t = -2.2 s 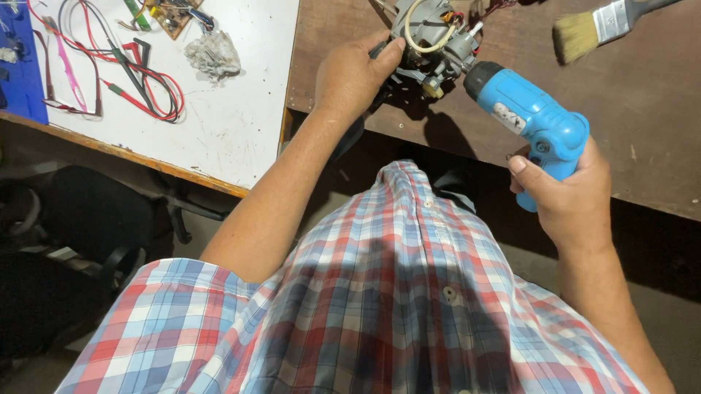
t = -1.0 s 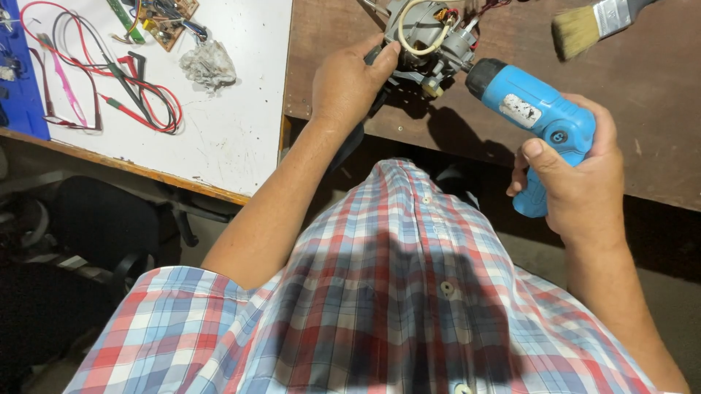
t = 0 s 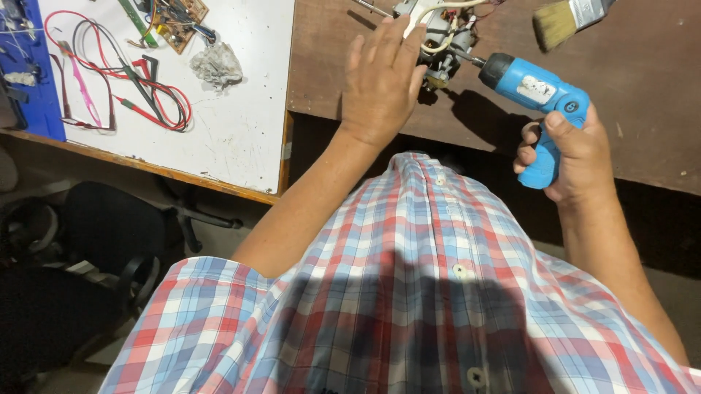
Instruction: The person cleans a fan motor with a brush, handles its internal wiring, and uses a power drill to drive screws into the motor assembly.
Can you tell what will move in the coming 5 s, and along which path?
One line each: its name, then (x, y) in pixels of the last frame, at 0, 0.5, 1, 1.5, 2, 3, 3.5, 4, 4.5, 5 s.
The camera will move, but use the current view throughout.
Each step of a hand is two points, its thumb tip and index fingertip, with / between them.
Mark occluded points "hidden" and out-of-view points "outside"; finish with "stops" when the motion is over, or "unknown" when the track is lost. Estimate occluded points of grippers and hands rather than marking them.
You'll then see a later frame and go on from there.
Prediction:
blue cordless drill: (542, 96) (576, 85) (606, 72) (640, 74) (642, 91) (604, 101) (587, 129) (511, 160) (488, 177) (497, 109)
fan motor with black neck bracket: (438, 44) (464, 40) (474, 35) (454, 49) (464, 48) (449, 54) (434, 54) (423, 66) (381, 45) (360, 31)
left hand: (425, 66)/(420, 28) (434, 56)/(448, 54) (482, 46)/(476, 42) outside (475, 4)/outside (452, 100)/outside (438, 53)/outside (428, 62)/(416, 12) (376, 37)/outside (343, 13)/outside
right hand: (546, 114)/(556, 96) (589, 98)/(577, 82) (625, 87)/(607, 67) (665, 90)/(637, 73) (660, 104)/(664, 90) (607, 135)/(609, 101) (594, 161)/(590, 130) (508, 183)/(517, 157) (472, 206)/(500, 177) (488, 157)/(523, 98)

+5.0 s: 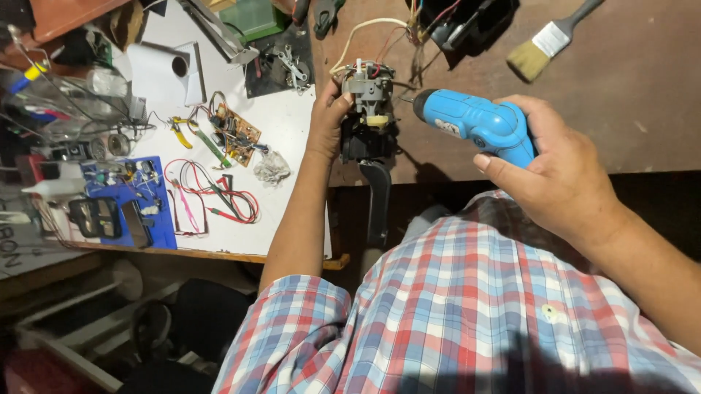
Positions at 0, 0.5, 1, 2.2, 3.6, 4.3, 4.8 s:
blue cordless drill: (479, 123) (551, 101) (563, 99) (536, 78) (549, 70) (555, 72) (645, 84)
fan motor with black neck bracket: (369, 101) (399, 124) (421, 119) (420, 114) stops
left hand: (352, 93)/(355, 67) (382, 108)/(392, 117) (405, 100)/(409, 121) (403, 97)/(405, 121) (398, 98)/(402, 122) stops
right hand: (483, 160)/(499, 109) (573, 145)/(584, 70) (568, 152)/(600, 61) (551, 127)/(560, 32) (570, 119)/(574, 17) (573, 121)/(579, 26) (661, 138)/(681, 35)

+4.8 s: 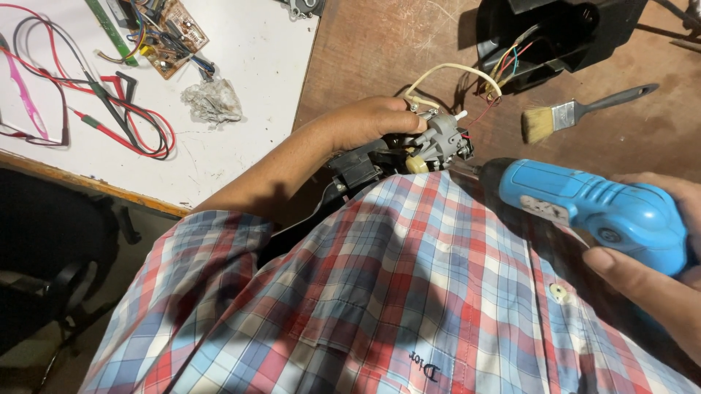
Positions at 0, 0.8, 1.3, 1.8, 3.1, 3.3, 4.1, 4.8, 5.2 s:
blue cordless drill: (592, 206) (558, 137) (580, 213) (564, 215) (552, 190) (555, 190) (557, 192) (563, 194) (563, 193)
left hand: (427, 124)/(413, 138) (422, 116)/(433, 107) (426, 112)/(430, 114) stops
right hand: (587, 251)/(622, 182) (569, 171)/(572, 124) (586, 265)/(609, 189) (570, 261)/(593, 192) (556, 232)/(563, 154) (556, 231)/(567, 162) (563, 238)/(584, 157) (571, 234)/(597, 154) (573, 235)/(591, 156)

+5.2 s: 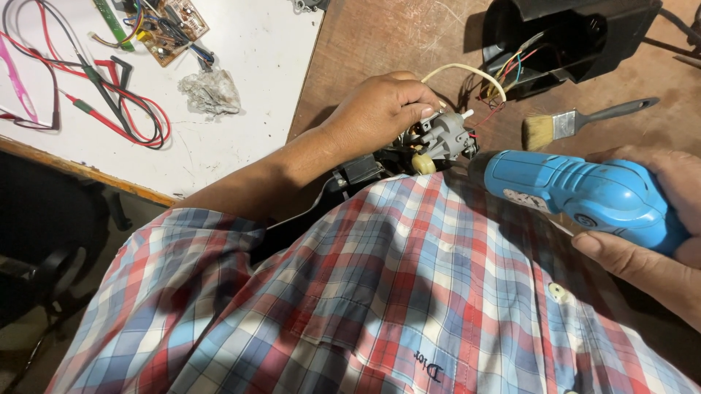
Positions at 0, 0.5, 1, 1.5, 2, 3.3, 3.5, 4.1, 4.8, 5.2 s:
blue cordless drill: (578, 195) (622, 171) (608, 126) (656, 169) (618, 152) stops
fan motor with black neck bracket: (439, 139) (439, 137) (438, 142) (440, 133) (434, 125) (434, 134) (436, 134) (445, 133) (447, 141) (447, 144)
left hand: (433, 108)/(438, 112) (432, 106)/(442, 107) (432, 105)/(438, 106) (432, 94)/(443, 92) (425, 86)/(435, 90) (424, 80)/(431, 88) (416, 69)/(419, 78) (410, 64)/(397, 44) (429, 153)/(435, 156) (438, 161)/(426, 161)
right hand: (578, 238)/(598, 160) (638, 224)/(625, 148) (618, 164)/(591, 121) (669, 183)/(637, 181) (589, 159)/(615, 130) (457, 158)/(437, 101) (457, 160)/(439, 101) (462, 161)/(446, 102) (451, 166)/(448, 115) (445, 174)/(445, 112)

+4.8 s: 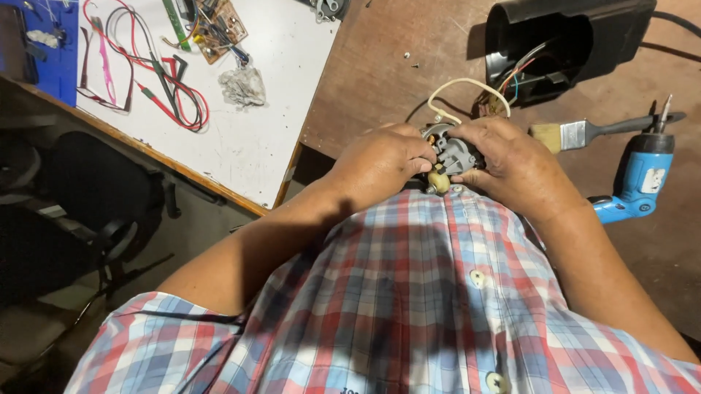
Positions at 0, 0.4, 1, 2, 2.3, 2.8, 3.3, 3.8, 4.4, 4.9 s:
fan motor with black neck bracket: (449, 155) (449, 158) (447, 161) (450, 147) (457, 147) (455, 145) (446, 146) (443, 142) (447, 134) (443, 128)
left hand: (429, 164)/(436, 168) (436, 172)/(429, 173) (421, 177)/(424, 183) (427, 162)/(422, 171) (441, 172)/(429, 172) (437, 160)/(431, 166) (385, 173)/(380, 125) (348, 236)/(298, 225) (348, 206)/(312, 222) (371, 167)/(372, 109)
right hand: (453, 180)/(452, 131) (447, 187)/(451, 129) (455, 189)/(446, 133) (446, 183)/(465, 186) (444, 183)/(472, 184) (446, 179)/(471, 178) (444, 176)/(468, 183) (441, 170)/(466, 173) (453, 153)/(473, 158) (437, 157)/(462, 160)

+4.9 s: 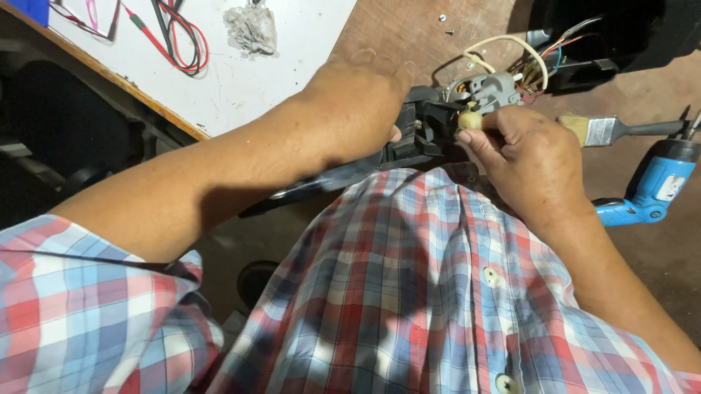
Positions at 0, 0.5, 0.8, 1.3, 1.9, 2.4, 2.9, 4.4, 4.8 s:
fan motor with black neck bracket: (480, 101) (466, 104) (452, 93) (435, 72) (435, 85) (433, 111) (441, 120) (432, 126) (427, 117)
left hand: (395, 135)/(405, 70) (417, 129)/(411, 106) (422, 123)/(411, 76) (418, 112)/(410, 76) (427, 127)/(411, 82) (415, 156)/(407, 109) (417, 168)/(416, 120) (422, 161)/(411, 128) (413, 141)/(404, 122)
right hand: (466, 134)/(491, 140) (454, 153)/(483, 129) (454, 139)/(474, 72) (436, 106)/(455, 41) (436, 114)/(463, 65) (430, 142)/(463, 99) (456, 151)/(479, 111) (446, 155)/(460, 112) (440, 151)/(451, 104)

